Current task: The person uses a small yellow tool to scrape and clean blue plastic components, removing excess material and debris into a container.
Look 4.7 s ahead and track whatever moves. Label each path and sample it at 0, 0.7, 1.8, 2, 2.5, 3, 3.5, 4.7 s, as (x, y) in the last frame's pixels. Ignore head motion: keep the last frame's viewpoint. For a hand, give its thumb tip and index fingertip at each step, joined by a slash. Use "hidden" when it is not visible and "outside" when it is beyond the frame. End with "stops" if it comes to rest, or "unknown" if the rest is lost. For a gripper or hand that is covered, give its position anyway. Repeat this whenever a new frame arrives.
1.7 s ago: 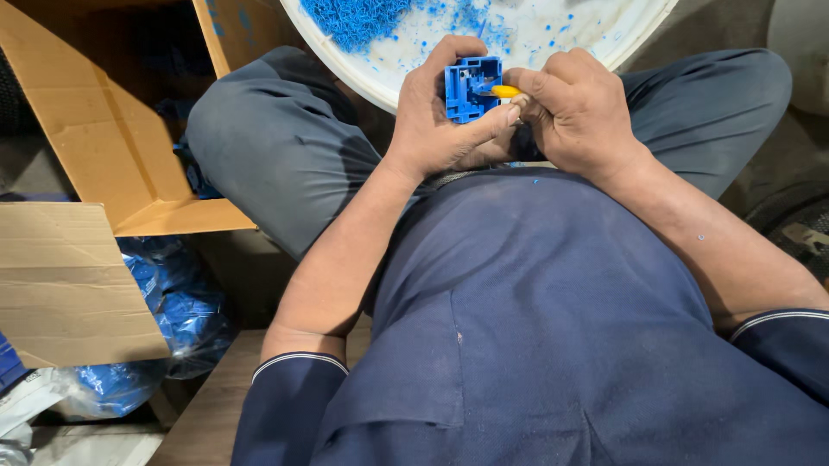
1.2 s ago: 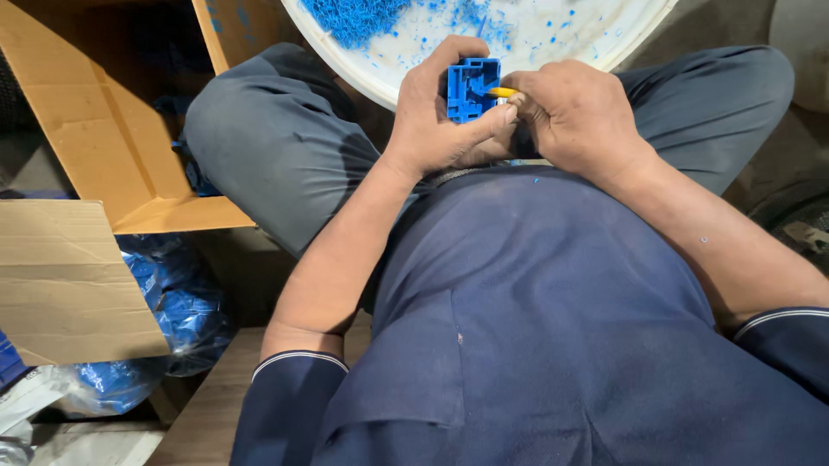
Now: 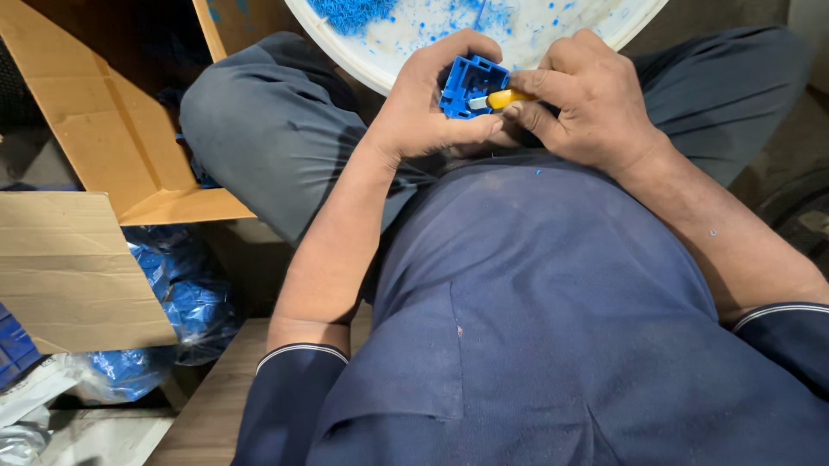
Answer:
yellow utility knife: (503, 98) (502, 95) (513, 101) (511, 106) (513, 99) (505, 108) (509, 84) (557, 52)
blue plastic housing: (473, 88) (476, 87) (481, 94) (482, 92) (478, 92) (481, 93) (480, 78) (455, 50)
left hand: (497, 130)/(493, 67) (507, 122)/(496, 64) (508, 133)/(499, 66) (507, 131)/(501, 66) (504, 130)/(498, 66) (505, 134)/(499, 69) (517, 111)/(496, 49) (486, 81)/(462, 12)
right hand: (512, 114)/(519, 87) (516, 109)/(517, 91) (517, 105)/(529, 100) (512, 112)/(521, 103) (519, 105)/(530, 97) (518, 111)/(518, 100) (521, 92)/(519, 83) (568, 60)/(553, 65)

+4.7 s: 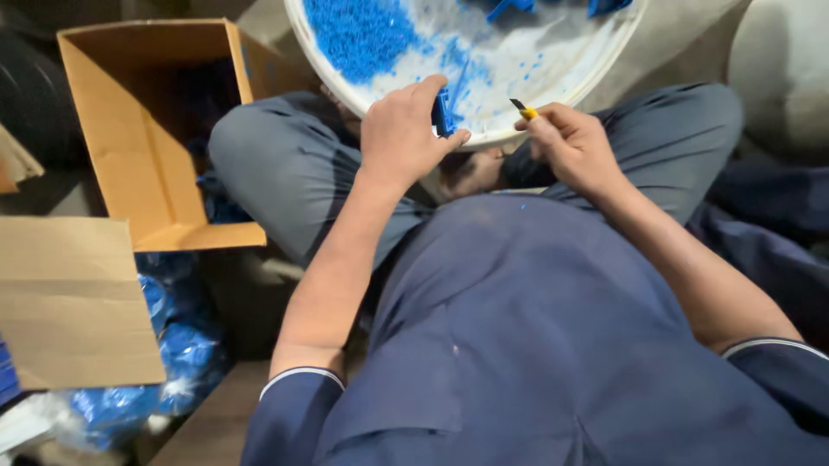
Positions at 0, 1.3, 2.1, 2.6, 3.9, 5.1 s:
yellow utility knife: (528, 114) (509, 44) (492, 72) (486, 86) (500, 81) (473, 96)
blue plastic housing: (443, 111) (449, 58) (443, 80) (452, 85) (453, 74) (431, 114)
left hand: (470, 136)/(449, 82) (462, 29)/(455, 26) (433, 41)/(441, 42) (439, 38)/(441, 57) (463, 71)/(459, 50) (443, 57)/(460, 60)
right hand: (538, 120)/(526, 125) (484, 87)/(486, 55) (501, 80)/(494, 70) (485, 88)/(486, 80) (506, 87)/(501, 91) (457, 115)/(451, 90)

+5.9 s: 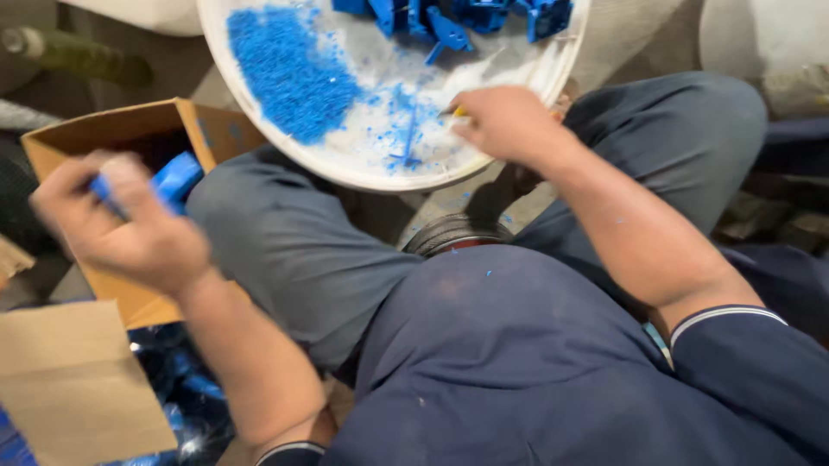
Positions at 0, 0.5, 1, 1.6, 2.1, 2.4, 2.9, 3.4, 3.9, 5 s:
yellow utility knife: (459, 113) (500, 40) (493, 73) (512, 46) (517, 41) (520, 39) (531, 43) (517, 43) (485, 63) (481, 78)
blue plastic housing: (447, 34) (482, 34) (465, 37) (484, 64) (435, 18) (448, 31) (477, 47) (475, 39) (459, 74) (463, 82)
left hand: (117, 162)/(108, 166) (400, 85)/(388, 68) (481, 66)/(461, 24) (487, 90)/(490, 60) (417, 24)/(419, 11) (437, 47)/(437, 13) (476, 61)/(478, 32) (467, 58)/(460, 32) (445, 38)/(446, 22) (459, 49)/(454, 28)
right hand: (460, 130)/(459, 113) (481, 53)/(496, 36) (476, 91)/(475, 72) (489, 56)/(498, 43) (494, 56)/(504, 48) (497, 58)/(499, 32) (503, 59)/(510, 59) (491, 51)/(523, 56) (487, 67)/(477, 58) (451, 131)/(483, 82)

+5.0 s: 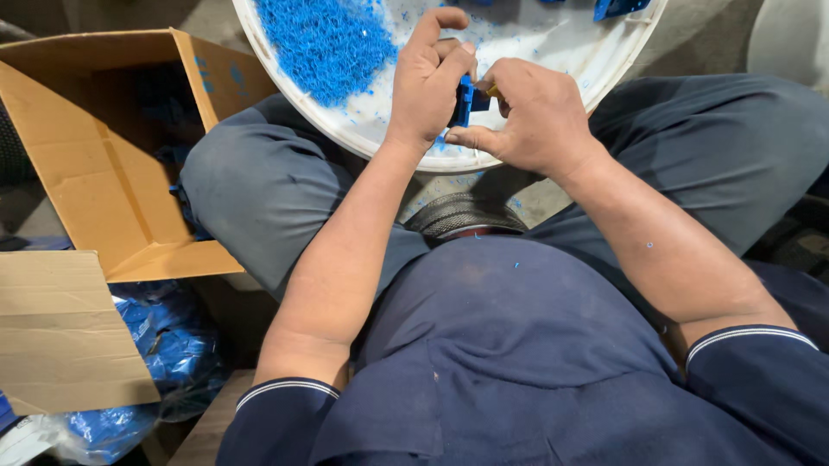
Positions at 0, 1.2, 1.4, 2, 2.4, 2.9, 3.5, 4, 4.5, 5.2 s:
yellow utility knife: (490, 89) (485, 91) (484, 97) (483, 97) (482, 102) (484, 105) (481, 109) (475, 125) (491, 92) (515, 40)
blue plastic housing: (468, 100) (465, 100) (463, 100) (464, 100) (462, 98) (464, 96) (462, 96) (456, 105) (450, 66) (461, 78)
left hand: (470, 50)/(467, 25) (469, 46)/(467, 27) (467, 44)/(463, 28) (466, 50)/(464, 34) (465, 46)/(463, 32) (464, 45)/(460, 34) (463, 49)/(461, 33) (460, 56)/(459, 37) (445, 30)/(440, 18) (448, 34)/(458, 42)
right hand: (449, 143)/(491, 94) (444, 142)/(492, 100) (444, 140)/(488, 103) (444, 138)/(488, 101) (443, 138)/(489, 113) (442, 134)/(491, 114) (440, 135)/(491, 121) (436, 144)/(492, 135) (469, 107)/(485, 67) (490, 62)/(503, 57)

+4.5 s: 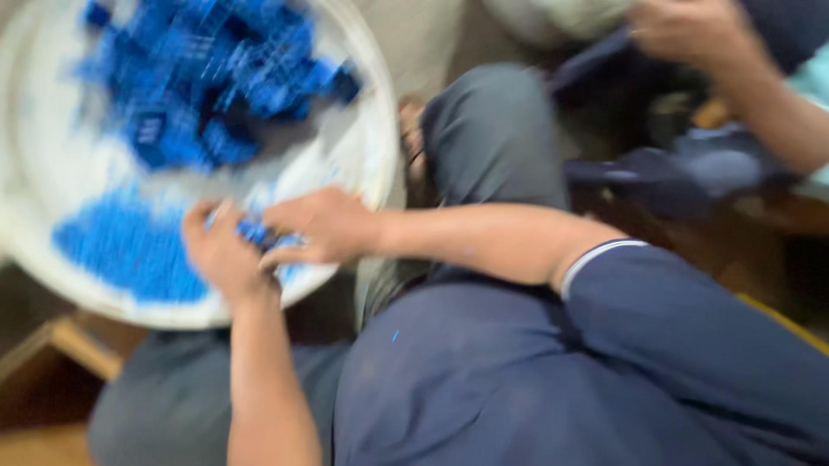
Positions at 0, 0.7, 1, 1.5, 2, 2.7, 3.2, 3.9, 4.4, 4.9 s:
yellow utility knife: (288, 242) (278, 201) (285, 205) (297, 212) (299, 219) (315, 227) (311, 220) (344, 225) (351, 224) (362, 213)
blue plastic housing: (256, 234) (264, 243) (281, 228) (288, 236) (289, 239) (285, 233) (277, 231) (255, 238) (257, 240) (273, 231)
left hand: (233, 215)/(224, 210) (229, 223)/(242, 223) (254, 215)/(266, 213) (264, 209)/(278, 212) (268, 210)/(283, 216) (261, 209)/(272, 219) (264, 228)/(273, 223) (239, 260)/(239, 253) (237, 262)/(238, 256) (264, 240)/(262, 230)
right hand: (273, 266)/(270, 230) (263, 231)/(282, 212) (282, 257)/(301, 210) (289, 267)/(306, 211) (295, 277)/(313, 220) (294, 243)/(328, 232) (296, 252)/(318, 227) (273, 273)/(304, 256) (278, 275)/(301, 243) (295, 252)/(305, 242)

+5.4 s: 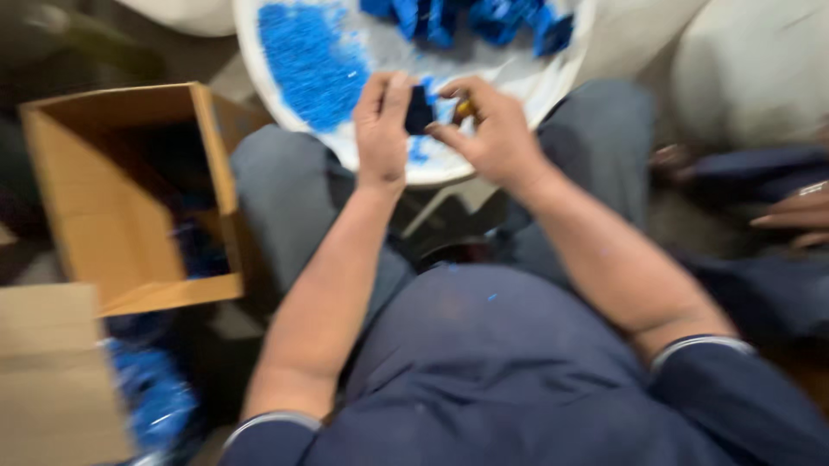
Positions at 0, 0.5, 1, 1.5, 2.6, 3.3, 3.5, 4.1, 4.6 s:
yellow utility knife: (462, 110) (457, 120) (455, 108) (447, 114) (448, 126) (448, 136) (449, 135) (452, 135) (459, 123)
blue plastic housing: (418, 107) (431, 110) (425, 120) (427, 125) (429, 119) (427, 120) (427, 121) (430, 119) (429, 112)
left hand: (402, 77)/(412, 85) (415, 77)/(424, 93) (418, 78)/(419, 99) (423, 82)/(424, 105) (426, 78)/(422, 102) (416, 78)/(420, 99) (416, 79)/(418, 104) (421, 78)/(424, 101) (405, 72)/(418, 86)
right hand: (428, 131)/(444, 91) (434, 136)/(447, 118) (422, 172)/(450, 113) (422, 178)/(452, 120) (419, 163)/(460, 135) (417, 164)/(459, 144) (416, 162)/(462, 142) (417, 158)/(464, 141) (423, 151)/(459, 130)

